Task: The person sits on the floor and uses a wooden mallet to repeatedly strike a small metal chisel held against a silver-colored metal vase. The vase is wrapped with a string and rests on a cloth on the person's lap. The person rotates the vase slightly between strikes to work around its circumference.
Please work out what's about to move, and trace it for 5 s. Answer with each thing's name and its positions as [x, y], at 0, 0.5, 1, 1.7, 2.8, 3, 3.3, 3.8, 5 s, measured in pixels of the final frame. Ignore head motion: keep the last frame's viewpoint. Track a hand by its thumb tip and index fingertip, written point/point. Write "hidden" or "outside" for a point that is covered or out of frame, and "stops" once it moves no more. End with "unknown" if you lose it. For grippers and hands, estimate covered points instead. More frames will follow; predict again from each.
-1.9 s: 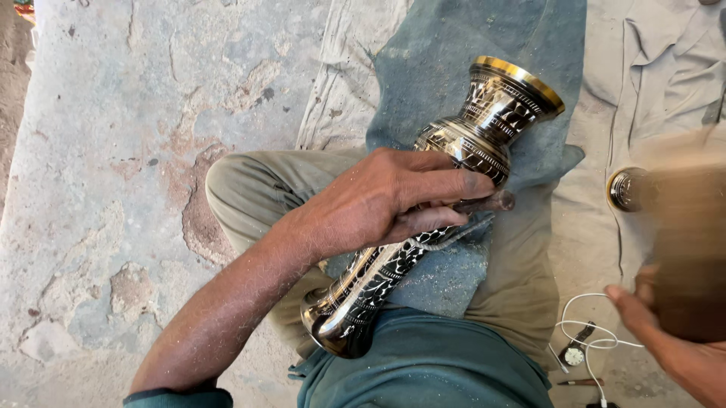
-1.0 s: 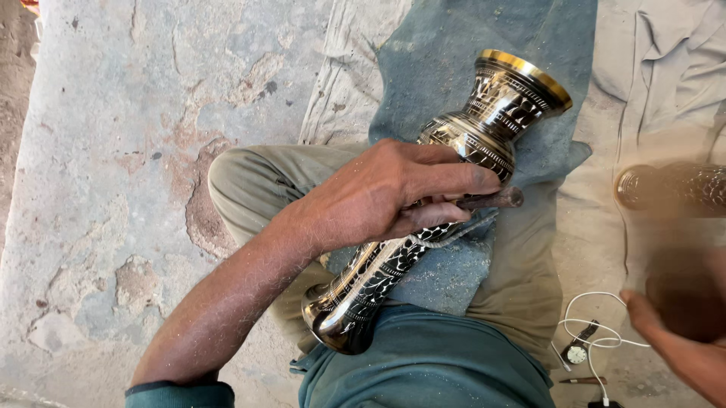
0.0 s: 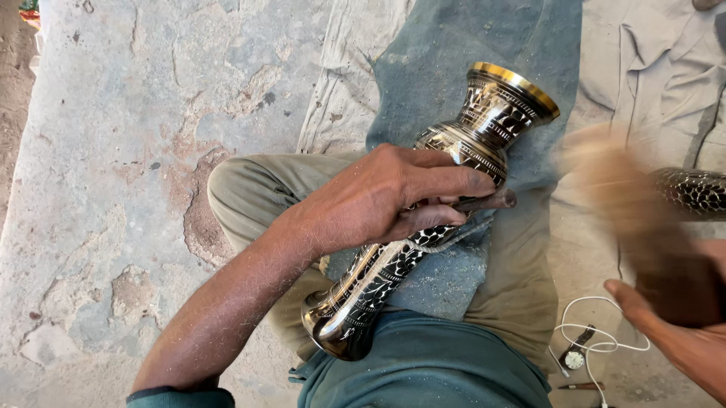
engraved black and silver vase with gold rim: [427, 213] [429, 212] [428, 214] [418, 209] stops
wooden mallet stick: [644, 229] [706, 276] [614, 251] [665, 339] [574, 240] [578, 238] [660, 233] [570, 231] [656, 192]
small metal chisel: [485, 202] [482, 202] [477, 206] [479, 195] [483, 210] [483, 211] [486, 208] [479, 212] [461, 183]
left hand: [466, 226]/[493, 189] [462, 224]/[488, 189] [460, 223]/[490, 188] [467, 218]/[481, 181] [465, 229]/[488, 191] [465, 229]/[489, 192] [466, 227]/[490, 191] [465, 227]/[489, 190] [463, 215]/[470, 178]
right hand: [622, 291]/[644, 280] [624, 296]/[635, 270] [642, 286]/[651, 289] [610, 308]/[646, 260] [618, 296]/[603, 279] [608, 280]/[616, 270] [604, 275]/[610, 268] [642, 256]/[625, 244] [616, 261]/[588, 263]

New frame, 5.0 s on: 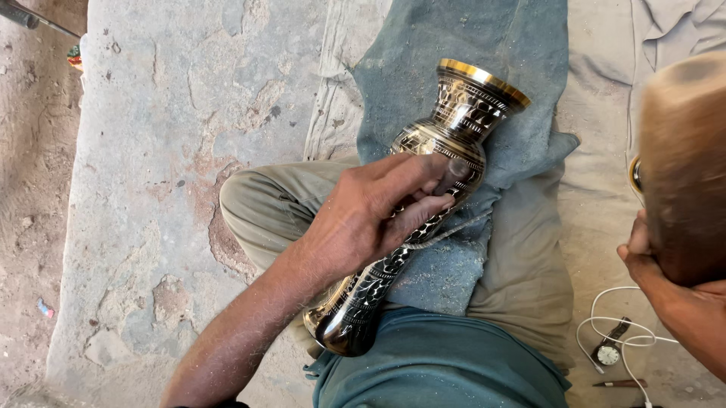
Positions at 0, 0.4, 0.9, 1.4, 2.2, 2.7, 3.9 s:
engraved black and silver vase with gold rim: [411, 207] [409, 206] [408, 207] [411, 206] [411, 207] [413, 207] [428, 209]
wooden mallet stick: [689, 170] [595, 197] [699, 189] [713, 223] [597, 210] [630, 195] [515, 272]
small metal chisel: [447, 179] [456, 192] [458, 188] [460, 195] [460, 195] [465, 194] [318, 245]
left hand: [451, 210]/[455, 173] [447, 215]/[461, 175] [449, 213]/[458, 174] [448, 216]/[464, 176] [449, 215]/[463, 174] [453, 215]/[470, 173] [328, 248]/[321, 235]
right hand: [649, 247]/[618, 252] [647, 245]/[636, 248] [644, 236]/[638, 195] [657, 246]/[638, 232] [708, 246]/[666, 233] [694, 282]/[699, 241] [554, 131]/[574, 96]

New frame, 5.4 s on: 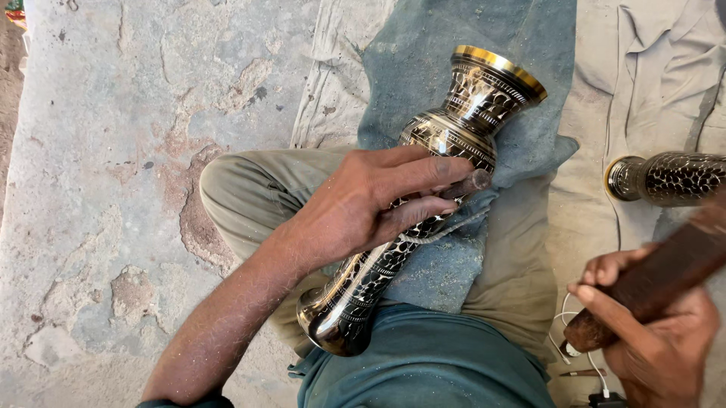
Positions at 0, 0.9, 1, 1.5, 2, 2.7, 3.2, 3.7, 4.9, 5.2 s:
wooden mallet stick: [658, 275] [693, 181] [625, 190] [669, 196] [709, 276] [581, 188] [538, 165] [713, 212] [611, 197] [574, 216]
left hand: [449, 211]/[465, 168] [454, 210]/[479, 170] [453, 210]/[479, 173] [458, 209]/[482, 171] [460, 207]/[475, 170] [453, 209]/[475, 165] [456, 207]/[479, 164] [454, 205]/[479, 166] [449, 208]/[467, 168] [450, 209]/[470, 171]
right hand: [587, 295]/[625, 256] [658, 256]/[675, 248] [658, 255]/[674, 249] [672, 251]/[681, 252] [694, 251]/[697, 259] [614, 235]/[619, 210] [584, 208]/[589, 168] [595, 198]/[624, 157] [605, 251]/[609, 247] [617, 253]/[625, 251]

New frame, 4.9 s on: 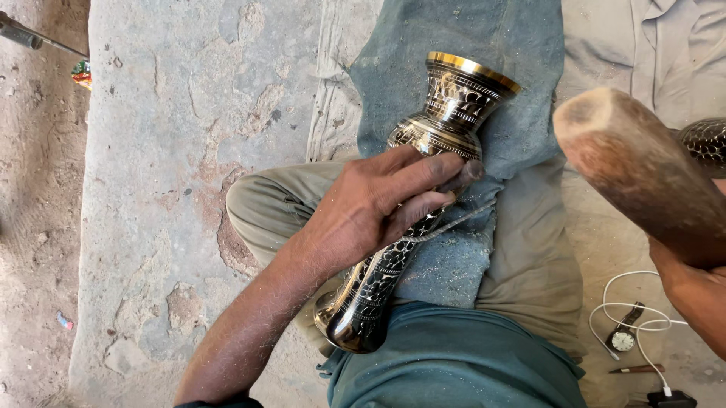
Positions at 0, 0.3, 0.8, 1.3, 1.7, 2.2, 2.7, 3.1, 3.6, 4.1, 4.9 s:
engraved black and silver vase with gold rim: [408, 202] [408, 202] [409, 202] [417, 207] [417, 207] [424, 198] [430, 198] [430, 198] [427, 206] stops
wooden mallet stick: [644, 176] [603, 200] [721, 230] [539, 256] [530, 268] [530, 268] [530, 268] [599, 247] outside [686, 42] outside
small metal chisel: [458, 179] [461, 184] [467, 187] [326, 198] [325, 246] [394, 342] [344, 262] [383, 163] [447, 119] stops
left hand: [448, 205]/[461, 165] [449, 206]/[465, 167] [456, 205]/[472, 170] [342, 213]/[323, 186] [337, 250]/[328, 238] [394, 313]/[375, 313] [365, 272]/[355, 262] [398, 194]/[389, 179] [448, 159]/[447, 103] [456, 159]/[445, 106] [450, 161]/[443, 108]
right hand: [647, 235]/[653, 230] [660, 236]/[671, 233] [662, 241]/[672, 236] [546, 272]/[558, 244] [563, 124]/[575, 100] [573, 70]/[557, 66] [564, 207]/[575, 157] [604, 246]/[629, 183] [686, 240]/outside outside outside

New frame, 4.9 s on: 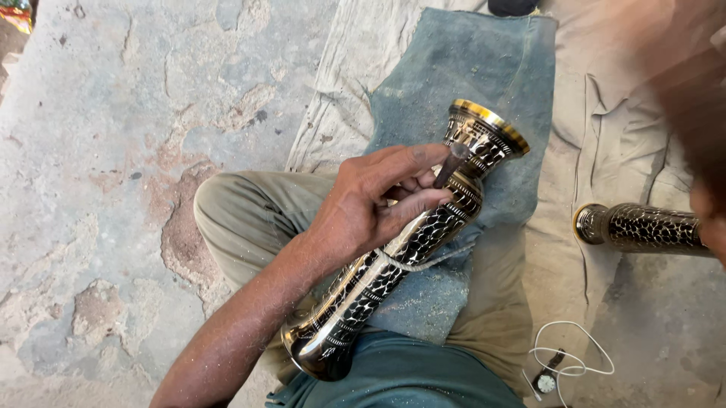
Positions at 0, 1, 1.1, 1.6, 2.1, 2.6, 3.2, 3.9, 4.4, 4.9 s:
engraved black and silver vase with gold rim: [408, 239] [407, 240] [408, 240] [409, 241] [403, 240] [400, 240] [399, 240] [403, 241] [395, 243] [393, 243]
wooden mallet stick: [686, 85] [619, 136] [685, 107] [697, 105] [627, 172] [592, 213] [578, 203] [678, 158] [588, 145] [547, 157]
small metal chisel: [449, 167] [450, 170] [451, 169] [448, 173] [480, 188] [464, 189] [463, 190] [471, 182] [452, 180] [434, 179]
left hand: [445, 202]/[449, 153] [446, 205]/[455, 155] [445, 204]/[454, 155] [441, 207]/[451, 160] [460, 213]/[481, 169] [454, 213]/[475, 170] [455, 211]/[474, 174] [456, 211]/[474, 167] [441, 211]/[454, 173] [428, 207]/[433, 174]
right hand: [693, 196]/[679, 182] [679, 202]/[667, 189] [677, 202]/[666, 188] [669, 215]/[666, 198] [666, 241]/[674, 217] [640, 254]/[649, 209] [628, 249]/[635, 219] [610, 215]/[622, 203] [597, 235]/[602, 193] [589, 231]/[590, 180]

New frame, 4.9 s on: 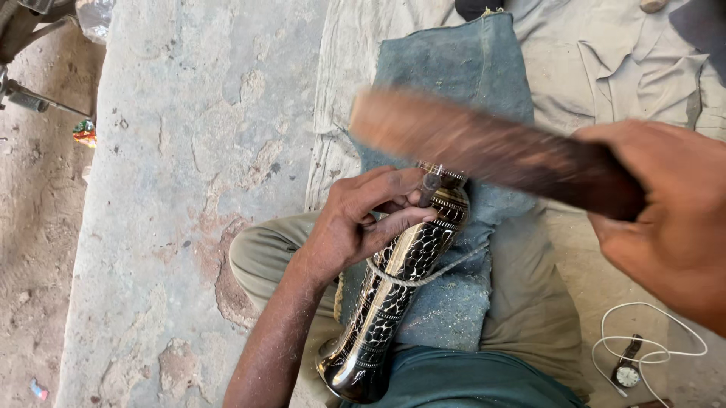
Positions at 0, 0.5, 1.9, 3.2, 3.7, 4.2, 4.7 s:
wooden mallet stick: [501, 153] [500, 152] [558, 104] [708, 55] [687, 67] [651, 111] outside
small metal chisel: [428, 190] [427, 190] [440, 184] [450, 175] [450, 172] [450, 177] [473, 190]
left hand: [428, 218]/[426, 186] [427, 218]/[427, 182] [438, 213]/[439, 173] [446, 213]/[450, 166] [446, 210]/[450, 161] [444, 210]/[448, 162] [465, 222]/[468, 190]
right hand: [603, 205]/[586, 154] [608, 205]/[589, 156] [617, 189]/[615, 171] [686, 190]/[690, 166] [686, 188]/[702, 167] [686, 201]/[713, 182] [647, 266]/[681, 243]

